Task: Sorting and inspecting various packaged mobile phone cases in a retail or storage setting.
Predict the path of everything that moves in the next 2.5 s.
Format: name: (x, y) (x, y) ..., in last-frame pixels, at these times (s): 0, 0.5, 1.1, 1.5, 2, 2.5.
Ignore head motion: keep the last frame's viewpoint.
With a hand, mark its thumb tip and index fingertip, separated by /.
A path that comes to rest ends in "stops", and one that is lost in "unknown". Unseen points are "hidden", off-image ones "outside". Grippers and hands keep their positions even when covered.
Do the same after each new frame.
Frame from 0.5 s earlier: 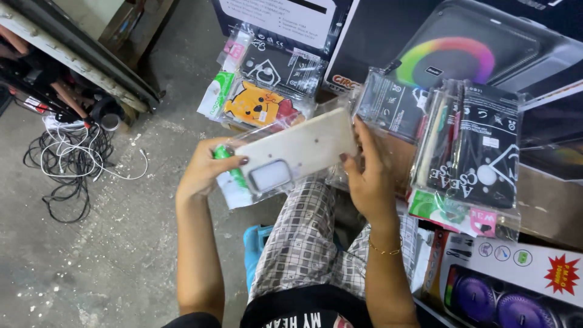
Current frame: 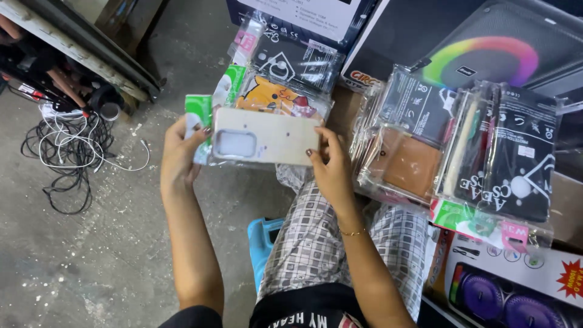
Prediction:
cream phone case in clear packaging: (262, 137) (277, 111) (285, 114) stops
black phone case in printed packaging: (523, 159) (523, 159) (523, 159) (523, 159) (515, 159) (290, 101)
left hand: (208, 131)/(208, 117) (242, 91)/(235, 74) (306, 110)/(305, 88) (475, 185)/(467, 151) (470, 196)/(468, 147) (260, 125)/(256, 100)
right hand: (307, 152)/(315, 131) (306, 138)/(324, 113) (397, 239)/(392, 195) (534, 205)/(581, 178) (493, 212)/(529, 183) (284, 152)/(299, 118)

